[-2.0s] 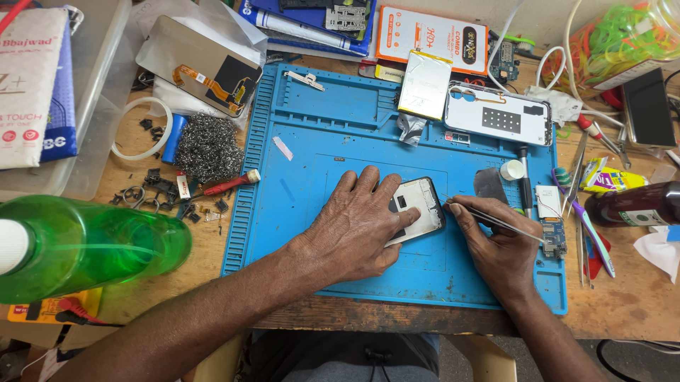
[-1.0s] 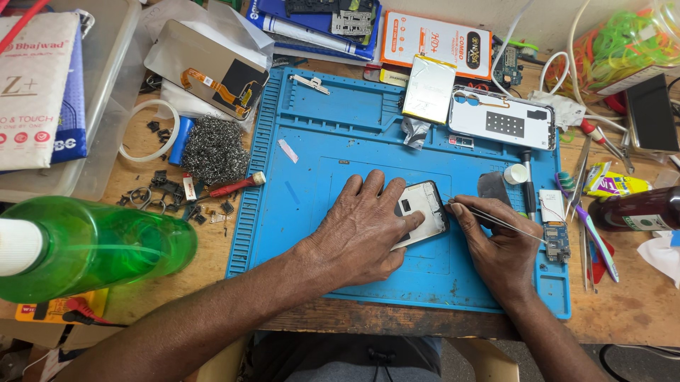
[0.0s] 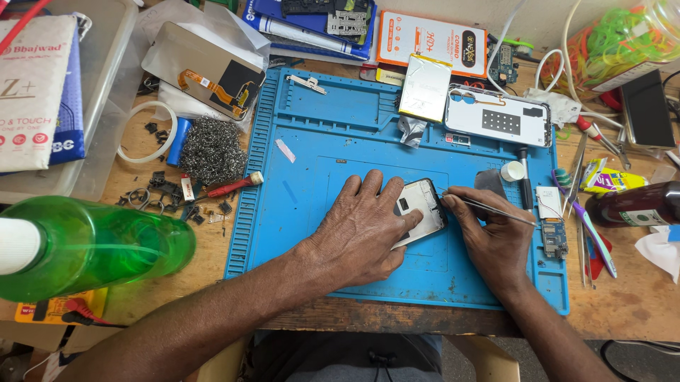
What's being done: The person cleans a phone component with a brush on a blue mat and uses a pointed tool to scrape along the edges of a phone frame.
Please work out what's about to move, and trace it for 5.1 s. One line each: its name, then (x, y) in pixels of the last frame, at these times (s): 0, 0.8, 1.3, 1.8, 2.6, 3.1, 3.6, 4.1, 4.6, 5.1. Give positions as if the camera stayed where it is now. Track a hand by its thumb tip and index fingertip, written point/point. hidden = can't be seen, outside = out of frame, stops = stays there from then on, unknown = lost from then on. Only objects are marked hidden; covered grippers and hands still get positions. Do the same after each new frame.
phone frame with black dotted panel: (411, 213) (410, 213) (412, 213) (419, 220) (420, 221) (417, 226) (391, 236) stops
pointed metal tweezers: (492, 210) (493, 206) (493, 203) (484, 200) (483, 197) (465, 215) (474, 206) (470, 206) stops
left hand: (393, 249)/(409, 221) (392, 249)/(410, 221) (394, 249)/(411, 219) (418, 267)/(419, 220) (422, 267)/(421, 219) (422, 270)/(419, 220) (376, 294)/(364, 234) stops
right hand: (450, 203)/(450, 189) (453, 200)/(453, 188) (453, 196)/(452, 187) (446, 194)/(447, 185) (443, 190)/(445, 181) (427, 205)/(427, 196) (431, 197)/(431, 186) stops

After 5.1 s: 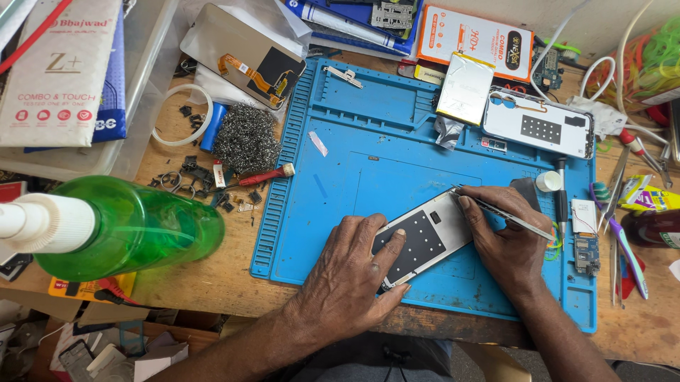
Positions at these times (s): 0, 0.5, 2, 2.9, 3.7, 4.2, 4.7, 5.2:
phone frame with black dotted panel: (421, 238) (419, 237) (402, 228) (405, 225) (404, 223) (406, 224) (406, 232) (434, 237)
pointed metal tweezers: (506, 216) (500, 218) (430, 245) (419, 243) (415, 247) (402, 256) (458, 232) (512, 250)
left hand: (404, 292)/(396, 234) (404, 293)/(394, 235) (380, 294)/(353, 242) (378, 289)/(345, 236) (378, 290)/(345, 241) (373, 287)/(341, 236) (363, 274)/(350, 201) (378, 257)/(384, 184)
right hand: (463, 202)/(467, 190) (456, 201)/(457, 189) (393, 229)/(391, 213) (380, 235)/(381, 220) (376, 232)/(374, 216) (364, 250)/(358, 229) (414, 232)/(414, 214) (521, 245)/(539, 228)

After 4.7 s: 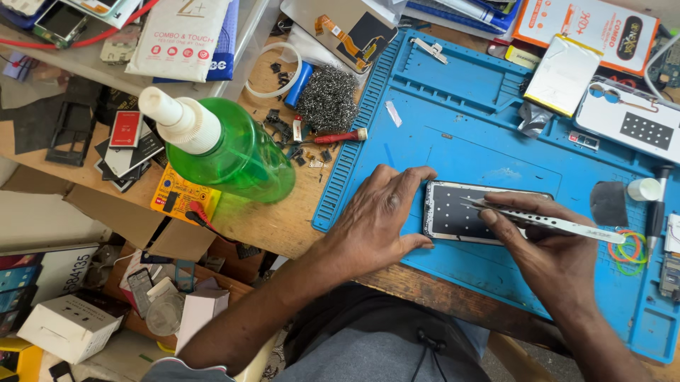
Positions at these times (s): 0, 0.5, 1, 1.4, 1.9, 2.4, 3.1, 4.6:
phone frame with black dotted panel: (483, 213) (512, 224) (527, 200) (462, 210) (457, 209) (452, 207) (449, 206) (446, 209)
pointed metal tweezers: (544, 221) (599, 255) stops
purple toothbrush: outside outside outside outside outside outside (583, 193) (537, 185)
left hand: (428, 248)/(430, 173) (446, 235)/(469, 161) (488, 161)/(496, 132) (511, 155)/(513, 149) (498, 166)/(504, 153) (497, 164)/(497, 156) (499, 166)/(499, 159) (499, 175)/(502, 163)
right hand: (488, 217)/(491, 199) (606, 258)/(632, 243) (671, 233)/outside outside unknown

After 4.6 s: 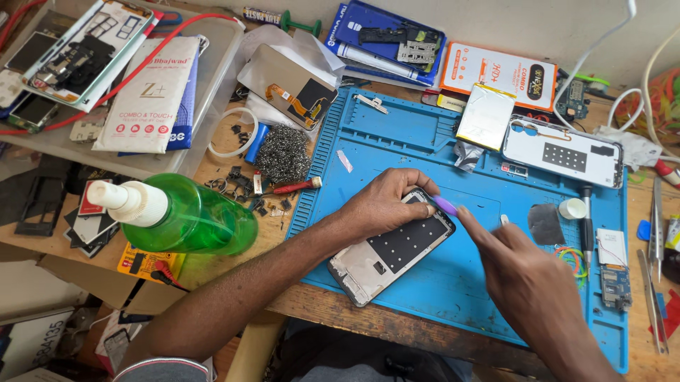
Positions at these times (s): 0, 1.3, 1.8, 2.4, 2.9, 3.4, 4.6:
purple toothbrush: (461, 218) (445, 208) (447, 213) (501, 257) (454, 236) (439, 212) (433, 209)
right hand: (479, 249)/(458, 208) (467, 243)/(448, 207) (474, 253)/(451, 213) (507, 289)/(499, 252) (469, 264)/(454, 223) (460, 245)/(441, 207) (462, 242)/(436, 201)

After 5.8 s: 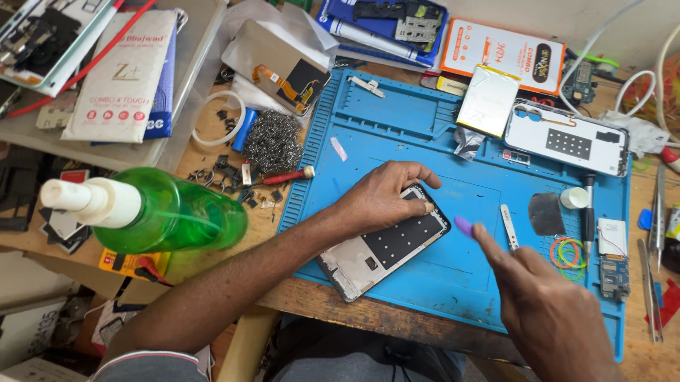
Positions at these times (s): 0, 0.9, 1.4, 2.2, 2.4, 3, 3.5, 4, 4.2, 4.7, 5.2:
phone frame with black dotted panel: (384, 244) (385, 241) (394, 236) (474, 219) (473, 227) (432, 242) (432, 242) (432, 242) (432, 242) (426, 232) (424, 230)
pointed metal tweezers: (510, 229) (510, 229) (510, 229) (510, 229) (558, 260) (529, 326) (485, 268) (498, 294) (471, 251) (444, 253) (441, 253)
purple toothbrush: (477, 236) (490, 247) (559, 252) (574, 264) (571, 268) stops
left hand: (429, 208)/(436, 184) (428, 202)/(433, 183) (417, 188)/(428, 171) (425, 185)/(436, 156) (431, 195)/(445, 162) (443, 325)/(435, 316) (374, 240)/(372, 185) (380, 242)/(397, 160) (393, 244)/(420, 161) (392, 240)/(420, 164) (394, 240)/(421, 167)
right hand: (494, 270)/(473, 227) (511, 278)/(494, 239) (533, 267)/(536, 234) (572, 279)/(574, 258) (537, 304)/(550, 271) (483, 317)/(491, 306) (461, 268)/(477, 234) (508, 257)/(488, 223) (458, 230)/(449, 214) (424, 237)/(422, 219) (422, 241)/(416, 221)

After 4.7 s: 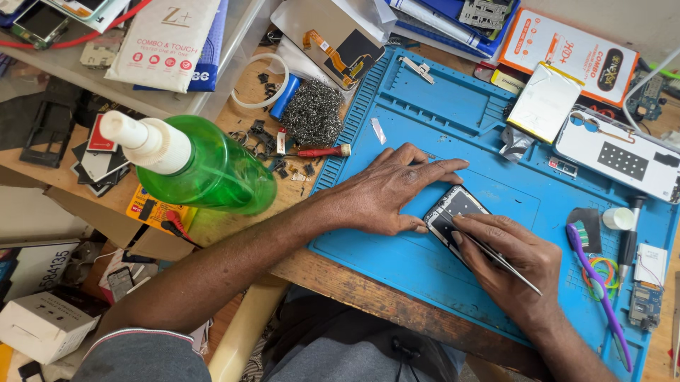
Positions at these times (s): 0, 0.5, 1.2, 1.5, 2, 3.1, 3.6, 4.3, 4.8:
pointed metal tweezers: (499, 261) (494, 261) (496, 259) (495, 261) (492, 261) (491, 263) (494, 258) (498, 252) (525, 251)
left hand: (421, 236)/(467, 163) (423, 237)/(467, 165) (422, 237)/(463, 169) (423, 237)/(464, 168) (423, 237)/(463, 174) (422, 235)/(463, 177) (422, 236)/(459, 179) (419, 233)/(460, 180) (428, 205)/(441, 187)
right hand: (458, 239)/(460, 220) (454, 242)/(452, 221) (454, 240)/(454, 221) (453, 243)/(451, 223) (451, 245)/(451, 226) (449, 246)/(447, 230) (449, 241)/(445, 226) (451, 241)/(445, 227) (480, 239)/(477, 222)

